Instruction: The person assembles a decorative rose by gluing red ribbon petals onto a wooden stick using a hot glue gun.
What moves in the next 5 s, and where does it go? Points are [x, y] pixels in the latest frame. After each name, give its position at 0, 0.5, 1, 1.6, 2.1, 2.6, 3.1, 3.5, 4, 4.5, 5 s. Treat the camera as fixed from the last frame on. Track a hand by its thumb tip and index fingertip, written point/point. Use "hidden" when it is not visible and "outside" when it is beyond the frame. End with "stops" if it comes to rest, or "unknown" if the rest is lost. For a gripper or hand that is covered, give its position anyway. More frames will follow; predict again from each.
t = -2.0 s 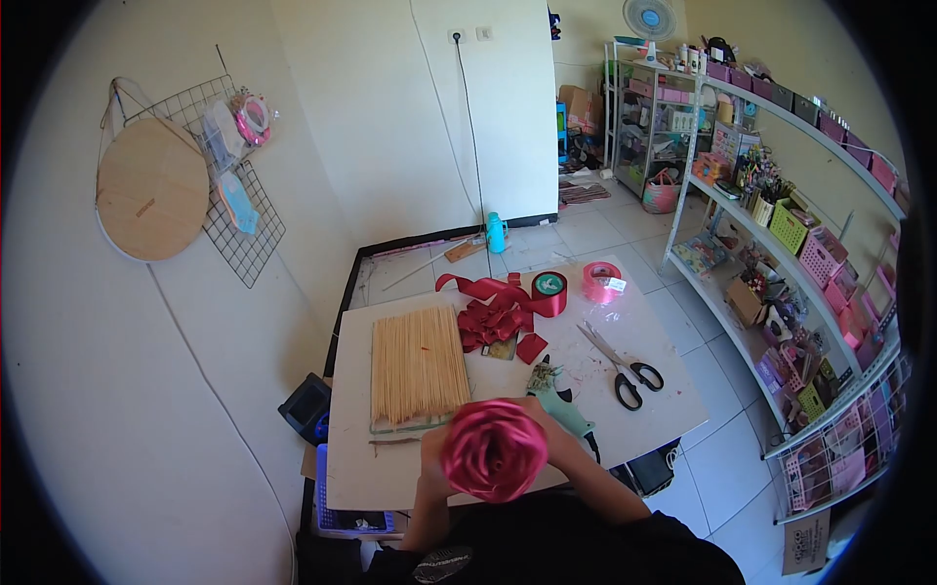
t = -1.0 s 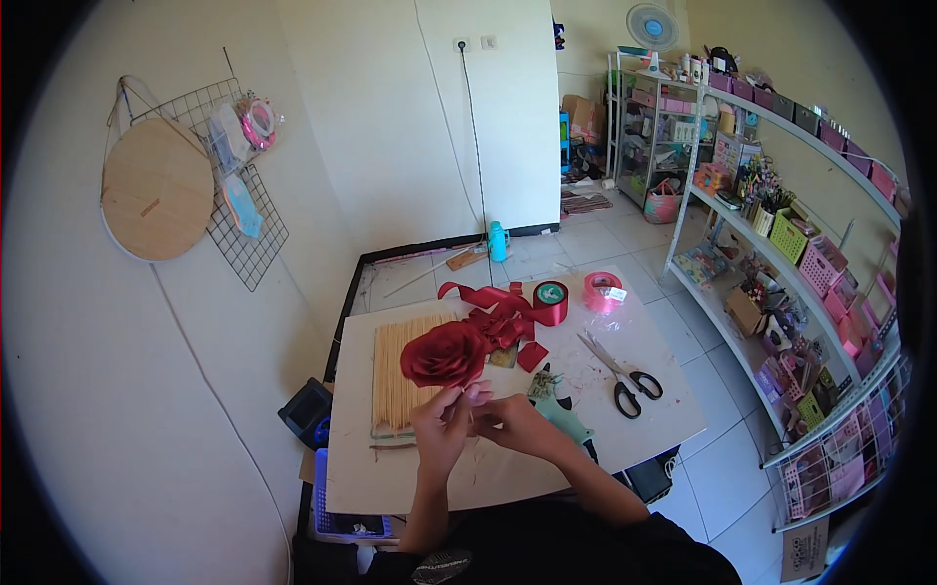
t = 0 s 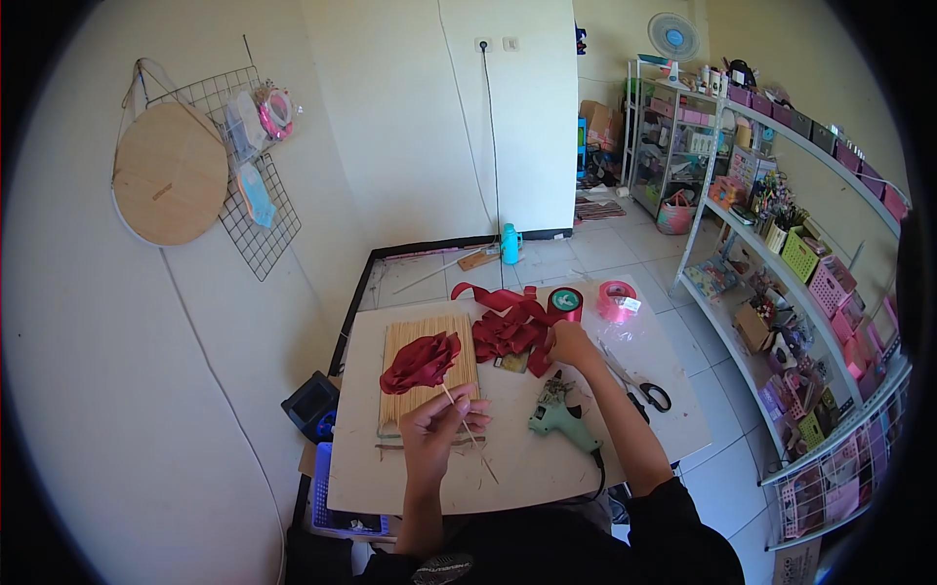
red ribbon rose on a wooden stick: [422, 364] [461, 413] [457, 402] [426, 425] [410, 429] [412, 438] [398, 433] [382, 421] [388, 398] [424, 392] [434, 370]
mint green hot glue gun: [559, 415] [559, 415] [559, 415] [565, 403] [552, 455] [550, 453] [552, 449] [554, 447] [562, 404] [590, 397] [590, 397]
red ribbon petal: [539, 360] [552, 409] [523, 434] [498, 429] [492, 424] [492, 428] [482, 427] [478, 428] [488, 417] [528, 408] [608, 397]
left hand: [463, 402]/[467, 383] [478, 428]/[452, 400] [503, 439]/[474, 405] [459, 429]/[435, 414] [466, 433]/[431, 414] [453, 433]/[438, 426] [461, 436]/[440, 425] [450, 434]/[441, 423] [454, 419]/[446, 407] [499, 408]/[489, 394] [467, 402]/[497, 387]
right hand: [547, 364]/[550, 350] [569, 406]/[561, 396] [542, 453]/[537, 445] [572, 430]/[587, 399] [520, 490]/[539, 456] [519, 487]/[537, 458] [522, 485]/[541, 460] [526, 483]/[545, 460] [565, 430]/[580, 407] [537, 445]/[543, 422] [604, 420]/[626, 418]

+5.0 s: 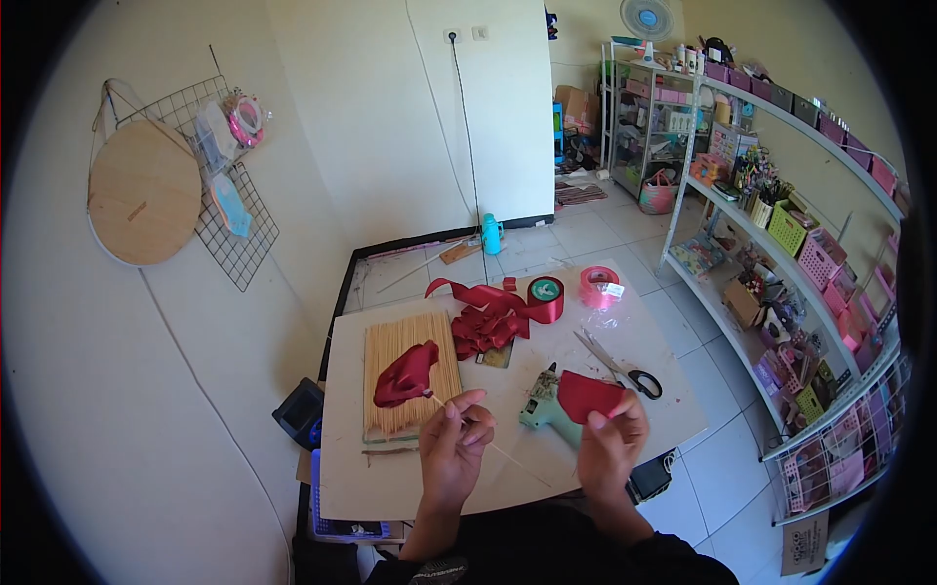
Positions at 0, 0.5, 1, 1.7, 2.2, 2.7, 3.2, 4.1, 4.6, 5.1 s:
red ribbon rose on a wooden stick: [407, 376] [386, 399] [407, 446] [360, 437] [373, 443] [416, 458] [441, 462] [457, 485] [452, 468] [457, 458]
red ribbon petal: [589, 396] [533, 445] [487, 438] [430, 445] [430, 442] [469, 449] [492, 452] [506, 465] [507, 454] [509, 445]
left hand: [443, 407]/[474, 389] [434, 414]/[457, 392] [422, 418]/[422, 395] [433, 437]/[436, 424] [443, 434]/[439, 416] [466, 432]/[454, 408] [486, 449]/[461, 417] unknown
right hand: [587, 419]/[611, 415] [549, 446]/[566, 433] [504, 438]/[498, 404] [450, 453]/[443, 414] [443, 452]/[439, 411] [484, 460]/[462, 419] [500, 461]/[479, 421] [507, 472]/[485, 422] [501, 463]/[495, 390] [501, 454]/[500, 383]

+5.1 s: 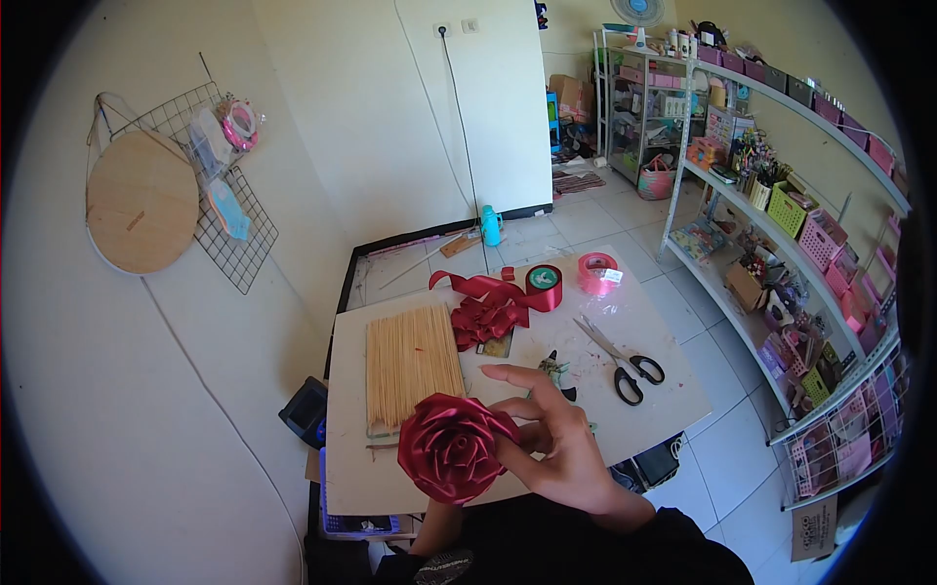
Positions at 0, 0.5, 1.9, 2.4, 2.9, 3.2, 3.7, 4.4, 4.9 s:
red ribbon rose on a wooden stick: [454, 448] [456, 447] [455, 447] [450, 409] [471, 410] [486, 428] [493, 458] [500, 412] [498, 433]
right hand: [498, 442]/[495, 371] [500, 443]/[501, 367] [502, 443]/[502, 368] [507, 431]/[510, 352] [514, 452]/[515, 384] [524, 451]/[526, 381] [533, 448]/[535, 369] [521, 427]/[520, 355] [521, 447]/[521, 368]

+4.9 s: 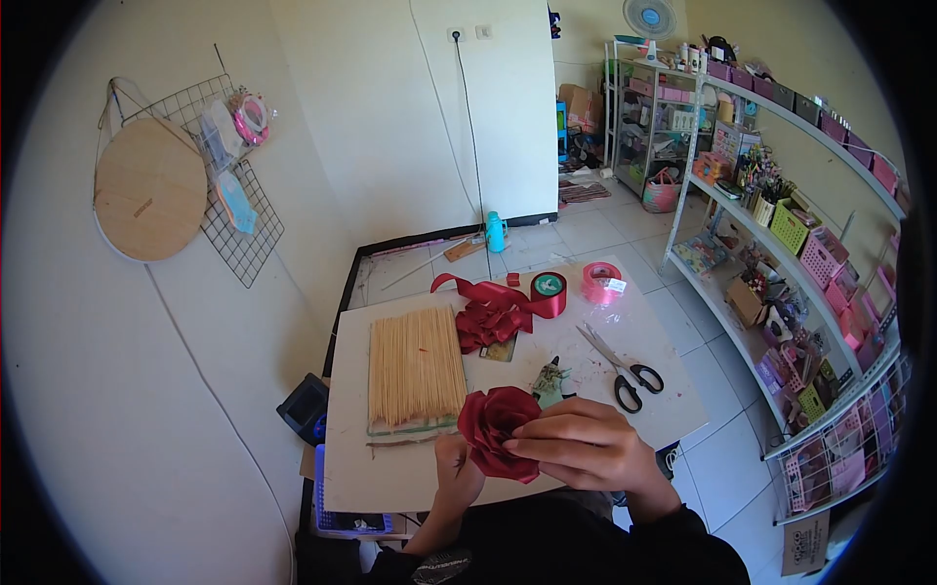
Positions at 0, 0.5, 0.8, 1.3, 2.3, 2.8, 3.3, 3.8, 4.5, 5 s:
red ribbon rose on a wooden stick: [502, 433] [468, 461] [466, 456] [421, 413] [426, 401] [447, 397] [441, 407] [390, 417] [398, 434] [401, 445]
mint green hot glue gun: [549, 386] [549, 386] [549, 386] [549, 386] [549, 386] [549, 386] [549, 386] [546, 396] [537, 445] [535, 445]
red ribbon petal: hidden hidden hidden hidden [514, 336] [499, 438] [506, 423] [463, 413] [465, 420] [465, 422]
left hand: [480, 434]/[491, 444] [468, 449]/[477, 431] [426, 448]/[458, 428] [431, 449]/[435, 426] [436, 423]/[441, 404] [470, 439]/[465, 416] [490, 442]/[457, 407] [446, 428]/[385, 404] [450, 438]/[394, 415] [435, 437]/[377, 421]
right hand: [525, 446]/[529, 369] [518, 468]/[524, 388] [505, 461]/[508, 389] [535, 357]/[533, 349] [535, 356]/[529, 339] [517, 429]/[505, 427] [514, 440]/[510, 426] [559, 422]/[573, 387] [512, 479]/[530, 449] [510, 479]/[533, 448]

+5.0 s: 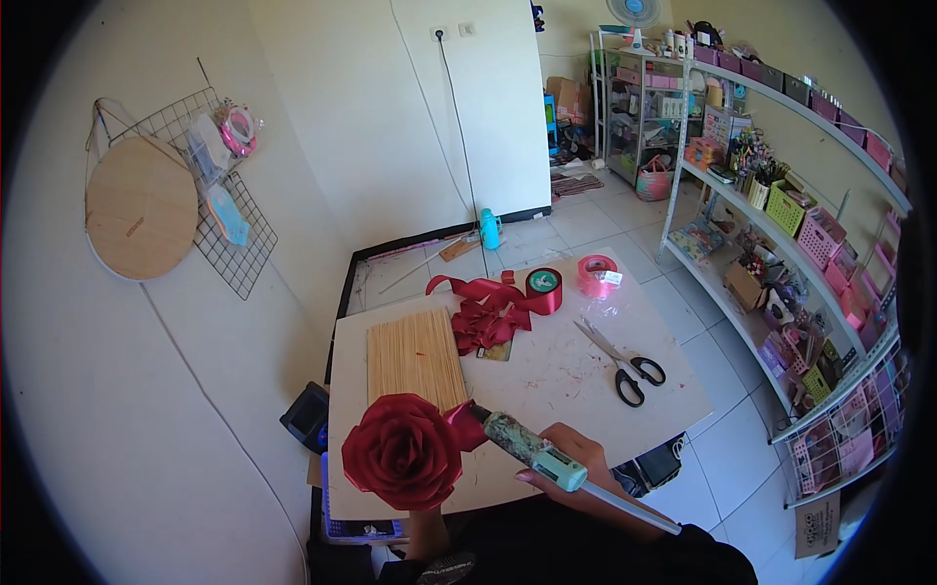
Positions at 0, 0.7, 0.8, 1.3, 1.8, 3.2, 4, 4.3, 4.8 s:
red ribbon rose on a wooden stick: [401, 452] [379, 448] [377, 446] [368, 428] [464, 456] [391, 379] [468, 500] [430, 510] [409, 517]
mint green hot glue gun: [531, 450] [524, 460] [526, 460] [543, 396] [549, 402] stops
red ribbon petal: [464, 426] [446, 423] [444, 422] [454, 426] [521, 468] [568, 407] [530, 444] [526, 464] [462, 483]
left hand: [435, 442]/[375, 429] [427, 436]/[386, 425] [424, 437]/[388, 427] [427, 436]/[405, 428] [486, 461]/[449, 421] [404, 419]/[423, 413] [450, 487]/[461, 486] [449, 494]/[458, 491] [452, 506]/[460, 501]
right hand: [511, 482]/[533, 450] [515, 490]/[532, 466] [516, 490]/[533, 466] [552, 420]/[563, 390] [528, 437]/[509, 423] [588, 403]/[594, 399] [543, 470]/[560, 462] [542, 485]/[567, 475] [486, 508]/[513, 500]

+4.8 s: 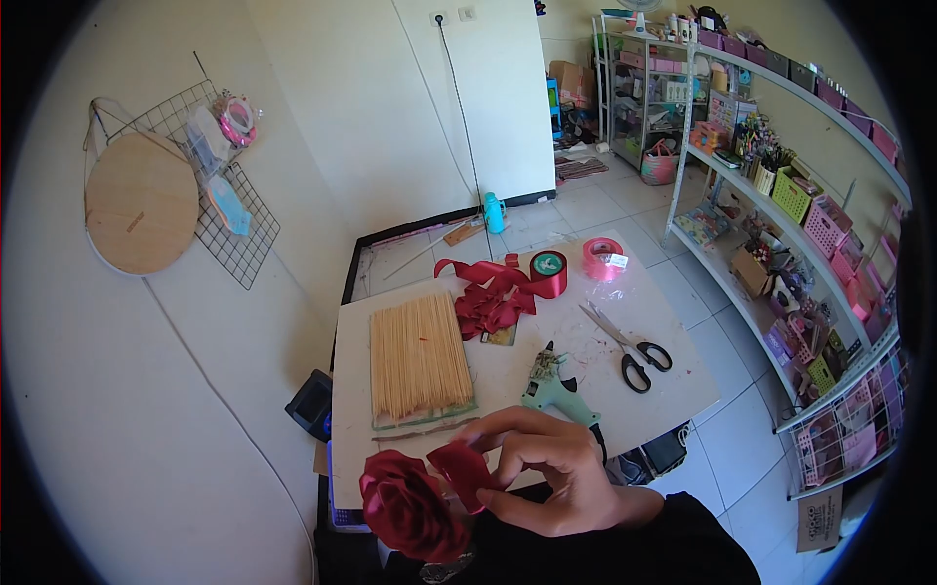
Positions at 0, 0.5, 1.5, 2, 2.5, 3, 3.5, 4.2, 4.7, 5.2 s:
red ribbon rose on a wooden stick: [411, 506] [445, 518] [439, 514] [430, 487] [420, 440] [445, 465] [485, 489] [506, 445] [510, 466] [524, 474]
red ribbon petal: [463, 472] [483, 487] [468, 493] [460, 475] hidden hidden hidden hidden hidden hidden
left hand: [455, 495]/[463, 490] [454, 489]/[460, 481] [473, 505]/[479, 489] [467, 493]/[478, 474] [477, 479]/[494, 456] [483, 472]/[506, 447] [495, 473]/[521, 448] [495, 444]/[501, 411] [504, 455]/[507, 419] [529, 453]/[522, 420]
right hand: [488, 498]/[515, 490] [497, 520]/[529, 507] [497, 525]/[510, 516] [484, 500]/[471, 472] [456, 473]/[458, 434] [471, 490]/[490, 448] [502, 512]/[536, 435] [529, 507]/[549, 370] [556, 471]/[545, 375] [580, 473]/[536, 374]

